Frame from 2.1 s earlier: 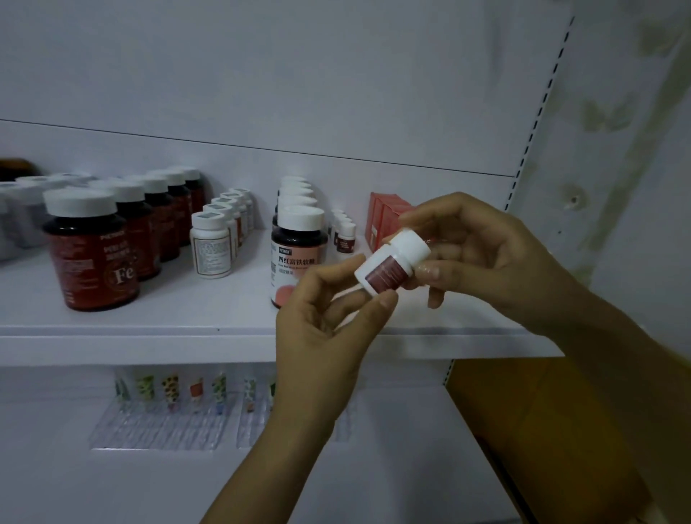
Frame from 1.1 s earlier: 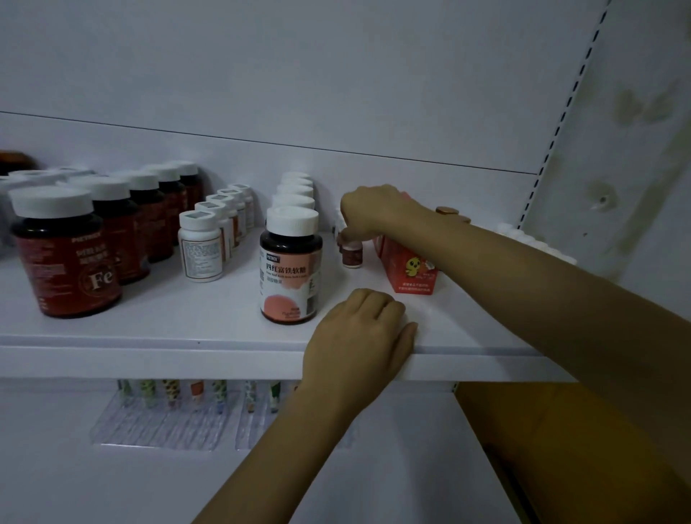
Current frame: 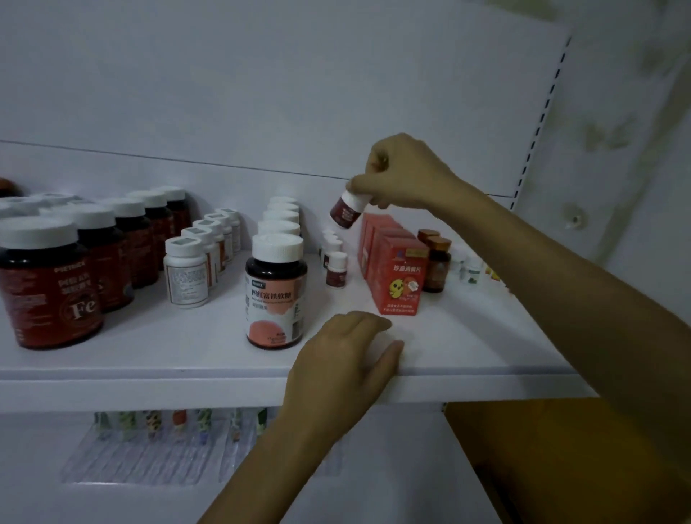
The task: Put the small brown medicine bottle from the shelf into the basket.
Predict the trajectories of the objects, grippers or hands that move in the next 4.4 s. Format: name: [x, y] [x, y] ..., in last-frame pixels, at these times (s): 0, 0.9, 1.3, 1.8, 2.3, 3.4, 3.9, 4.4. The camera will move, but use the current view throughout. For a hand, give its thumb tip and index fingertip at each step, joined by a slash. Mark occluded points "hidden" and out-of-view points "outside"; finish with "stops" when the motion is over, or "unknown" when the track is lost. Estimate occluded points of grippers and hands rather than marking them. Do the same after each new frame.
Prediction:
small white bottle with brown label: [350, 205] [341, 341] [330, 342] [332, 338] [357, 236] [335, 251] [329, 258] [329, 258]
left hand: [399, 338]/[393, 329] [375, 376]/[334, 324] [351, 376]/[322, 328] [333, 375]/[317, 335] [382, 353]/[379, 322] [374, 350]/[360, 359] [381, 345]/[367, 348] [383, 350]/[368, 350]
right hand: [351, 185]/[366, 188] [372, 333]/[350, 298] [349, 353]/[335, 304] [345, 347]/[334, 300] [354, 229]/[356, 212] [324, 256]/[341, 244] [315, 241]/[336, 235] [320, 249]/[335, 238]

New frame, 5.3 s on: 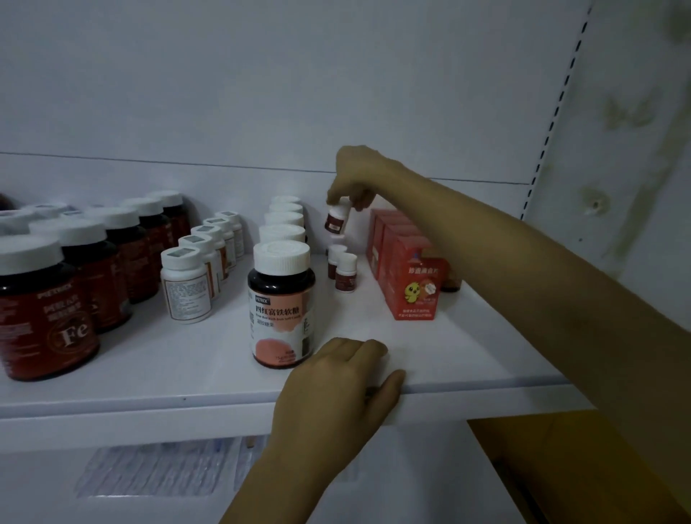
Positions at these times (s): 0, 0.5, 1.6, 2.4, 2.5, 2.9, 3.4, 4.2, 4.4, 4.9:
small white bottle with brown label: [337, 216] [434, 295] [428, 367] [336, 212] [335, 221] [337, 243] [334, 249] [340, 248] stops
left hand: [402, 373]/[384, 365] [410, 295]/[389, 273] [434, 377]/[396, 324] [420, 344]/[397, 301] [422, 345]/[399, 301] [419, 350]/[394, 315] [420, 350]/[394, 320] [420, 351]/[396, 326] stops
right hand: [334, 204]/[347, 193] [455, 261]/[450, 227] [455, 334]/[419, 282] [333, 203]/[337, 196] [329, 214]/[336, 206] [330, 241]/[340, 230] [324, 251]/[342, 237] [329, 249]/[340, 235] [327, 237]/[344, 226] [332, 243]/[348, 235]

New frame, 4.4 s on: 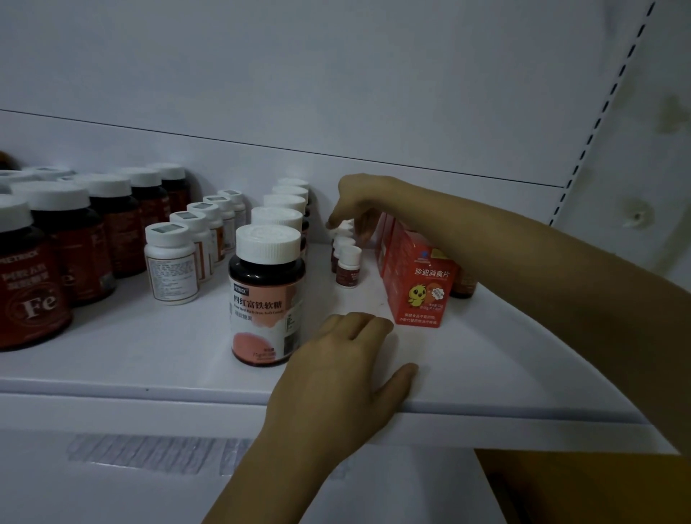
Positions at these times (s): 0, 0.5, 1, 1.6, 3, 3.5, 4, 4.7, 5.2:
small white bottle with brown label: hidden hidden hidden hidden [347, 226] [354, 202] [446, 244] [540, 294] [439, 233]
left hand: [417, 366]/[394, 333] [415, 365]/[393, 334] [413, 364]/[391, 336] [413, 367]/[392, 336] [417, 356]/[390, 336] [417, 366]/[391, 348] [424, 257]/[407, 213] [509, 320]/[459, 266] [440, 324]/[408, 256]
right hand: [332, 227]/[352, 218] [336, 234]/[355, 227] [339, 243]/[357, 230] [337, 236]/[356, 221] [329, 231]/[351, 220] [353, 188]/[362, 185] [449, 282]/[457, 216] [529, 295]/[525, 238] [438, 217]/[432, 187]

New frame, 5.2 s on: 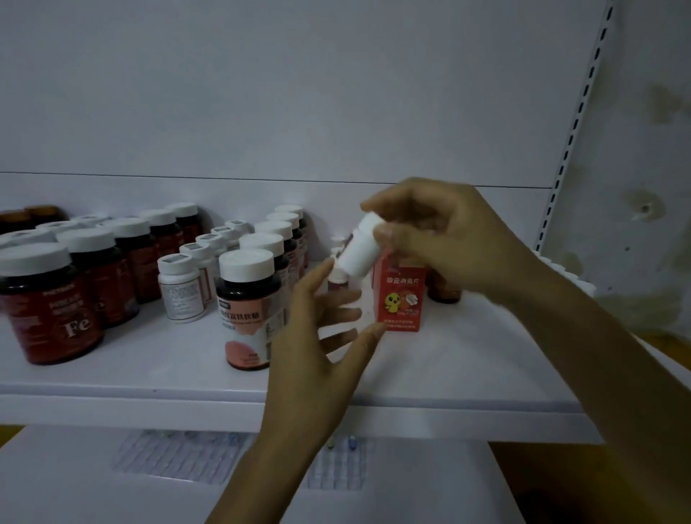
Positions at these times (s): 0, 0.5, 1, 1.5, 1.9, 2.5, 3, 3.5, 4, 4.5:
small white bottle with brown label: [362, 246] [334, 226] [336, 242] [337, 244] [337, 244] [337, 244] [337, 244] [337, 244] hidden hidden
small white bottle with brown label: [339, 240] hidden hidden hidden [335, 238] [336, 193] [395, 237] [443, 290] hidden hidden
left hand: [385, 323]/[353, 267] [359, 335]/[355, 339] [359, 335]/[356, 339] [357, 334]/[352, 341] [356, 335]/[352, 344] [364, 282]/[333, 254] [365, 224]/[437, 240] [474, 301]/[489, 293] unknown
right hand: [376, 232]/[364, 208] [323, 216]/[335, 209] [327, 249]/[344, 240] [322, 247]/[341, 240] [329, 239]/[337, 230] [352, 171]/[329, 164] [402, 184]/[389, 211] [433, 231]/[452, 279] unknown

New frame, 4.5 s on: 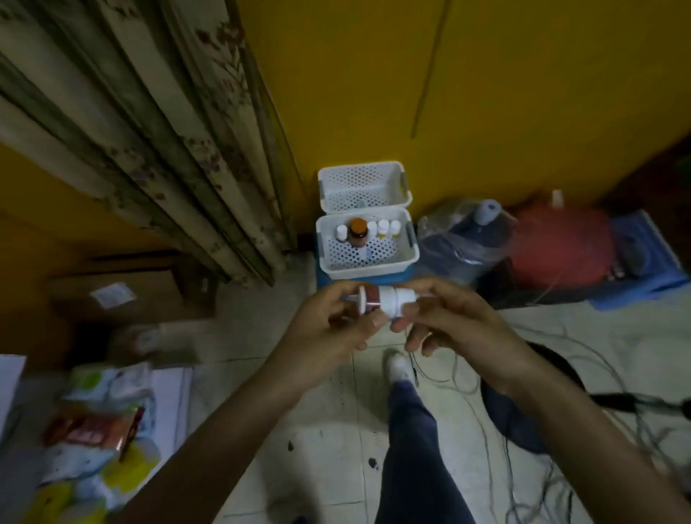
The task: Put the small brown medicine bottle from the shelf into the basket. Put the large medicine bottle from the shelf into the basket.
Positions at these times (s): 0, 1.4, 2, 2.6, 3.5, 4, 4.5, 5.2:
small white bottle with brown label: [385, 301] [325, 220] hidden hidden hidden hidden hidden hidden
left hand: [381, 309]/[378, 287] [334, 264]/[305, 228] unknown
right hand: [396, 308]/[391, 295] [351, 245]/[340, 216] unknown

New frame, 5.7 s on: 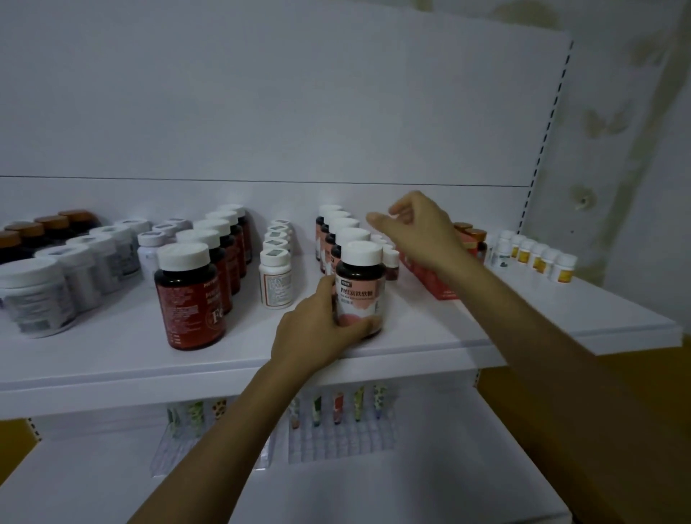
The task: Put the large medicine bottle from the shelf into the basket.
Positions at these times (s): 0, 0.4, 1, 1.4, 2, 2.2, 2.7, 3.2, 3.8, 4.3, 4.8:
large dark bottle with pink label: [360, 288] [362, 288] [363, 302] [363, 302] [363, 302] [363, 302] hidden hidden hidden hidden hidden
large dark bottle with pink label: [348, 245] [350, 247] [367, 185] [327, 144] [336, 170] [327, 164] [376, 221] outside hidden hidden outside
left hand: [383, 319]/[351, 287] [381, 316]/[350, 289] [367, 265]/[303, 221] [336, 146]/[303, 137] [390, 220]/[324, 169] [376, 234]/[303, 160] [423, 273]/[346, 205] outside unknown
right hand: [368, 210]/[390, 212] [331, 246]/[361, 231] [349, 144]/[379, 138] [342, 84]/[347, 75] [405, 105]/[338, 122] [421, 151]/[353, 156] [390, 243]/[383, 190] outside unknown

